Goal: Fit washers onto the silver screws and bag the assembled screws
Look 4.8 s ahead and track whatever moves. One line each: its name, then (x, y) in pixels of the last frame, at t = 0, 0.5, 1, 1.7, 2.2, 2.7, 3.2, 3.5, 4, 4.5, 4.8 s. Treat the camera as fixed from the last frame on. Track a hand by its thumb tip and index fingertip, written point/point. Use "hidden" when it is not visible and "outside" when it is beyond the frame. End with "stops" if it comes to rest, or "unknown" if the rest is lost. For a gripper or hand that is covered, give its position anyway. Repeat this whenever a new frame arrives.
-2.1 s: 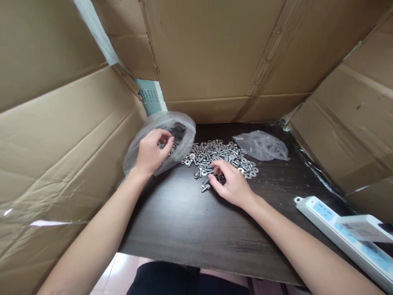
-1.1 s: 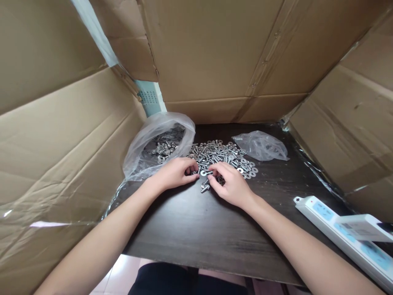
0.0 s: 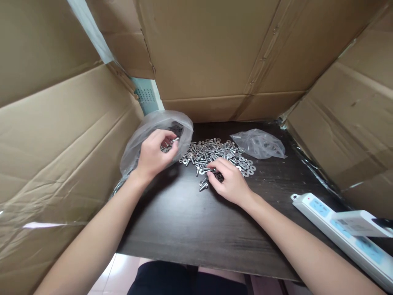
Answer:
silver screw with washer: (174, 141) (165, 144) hidden hidden hidden hidden hidden hidden hidden hidden hidden
left hand: (175, 143)/(176, 140) (172, 142)/(172, 139) (187, 156)/(190, 149) (189, 158)/(190, 158) (189, 160)/(195, 155) (190, 159)/(194, 152) (185, 158)/(194, 156) (188, 156)/(194, 155) (196, 158)/(197, 158) (196, 167)/(204, 153) (192, 168)/(202, 156)
right hand: (211, 172)/(208, 172) (206, 188)/(202, 185) (206, 182)/(204, 182) (206, 182)/(204, 182) (206, 182)/(204, 181) (206, 181)/(204, 182) (206, 180)/(204, 181) (206, 180)/(204, 182) (207, 175)/(206, 175) (212, 171)/(214, 179) (211, 173)/(213, 180)

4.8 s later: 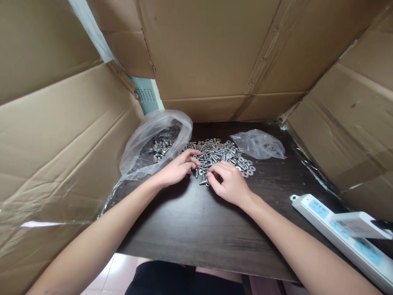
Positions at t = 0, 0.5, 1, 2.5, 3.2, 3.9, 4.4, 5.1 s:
silver screw: hidden (199, 160) (204, 166) (207, 170) (204, 169) (210, 169) (199, 153) (200, 153)
left hand: (191, 168)/(201, 156) (204, 165)/(202, 150) (209, 166)/(212, 161) (208, 170)/(216, 166) (208, 172)/(217, 162) (209, 171)/(212, 167) (199, 155)/(198, 151) (199, 155)/(199, 152)
right hand: (210, 173)/(212, 180) (208, 173)/(210, 181) (205, 172)/(209, 183) (211, 170)/(210, 176) (211, 171)/(209, 173) (216, 170)/(217, 177) (227, 161)/(221, 164) (216, 165)/(209, 164)

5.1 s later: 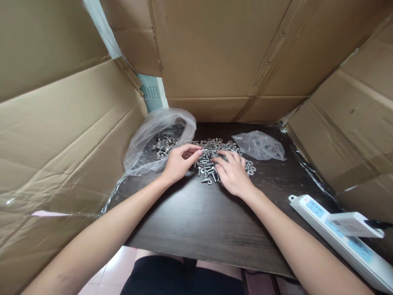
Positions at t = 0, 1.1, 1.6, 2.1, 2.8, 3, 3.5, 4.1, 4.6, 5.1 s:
silver screw: (203, 151) (203, 155) (207, 161) (212, 166) (211, 165) (210, 165) (209, 163) (210, 164) (210, 164) (211, 168)
left hand: (203, 152)/(203, 150) (205, 156)/(204, 154) (208, 163)/(207, 160) (212, 168)/(208, 166) (212, 168)/(209, 166) (209, 166)/(208, 165) (209, 165)/(209, 162) (209, 165)/(209, 161) (209, 165)/(210, 162) (211, 172)/(217, 165)
right hand: (218, 164)/(211, 162) (223, 175)/(219, 173) (220, 164)/(220, 165) (219, 162)/(216, 162) (216, 165)/(212, 163) (215, 165)/(212, 163) (214, 165)/(212, 165) (214, 166)/(212, 164) (213, 167)/(215, 170) (214, 166)/(216, 171)

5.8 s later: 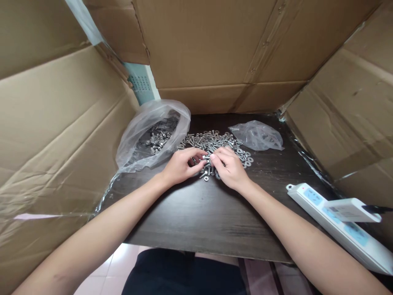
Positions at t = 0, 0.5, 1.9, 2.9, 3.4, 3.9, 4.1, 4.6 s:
right hand: (211, 155)/(213, 167) (213, 158)/(215, 168) (212, 160)/(209, 162) (209, 164)/(207, 162) (210, 164)/(207, 164) (210, 162)/(206, 162) (207, 165)/(206, 163) (211, 162)/(214, 168)

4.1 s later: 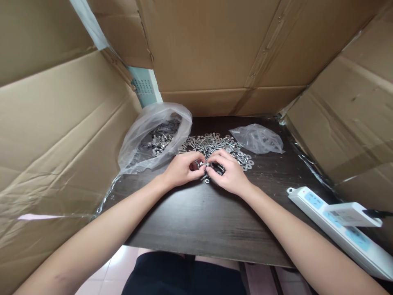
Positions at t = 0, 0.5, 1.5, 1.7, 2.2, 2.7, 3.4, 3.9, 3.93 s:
right hand: (208, 167)/(207, 165) (212, 164)/(215, 171) (211, 166)/(211, 170) (210, 166)/(212, 171) (208, 169)/(209, 174) (210, 169)/(208, 169) (211, 166)/(208, 163) stops

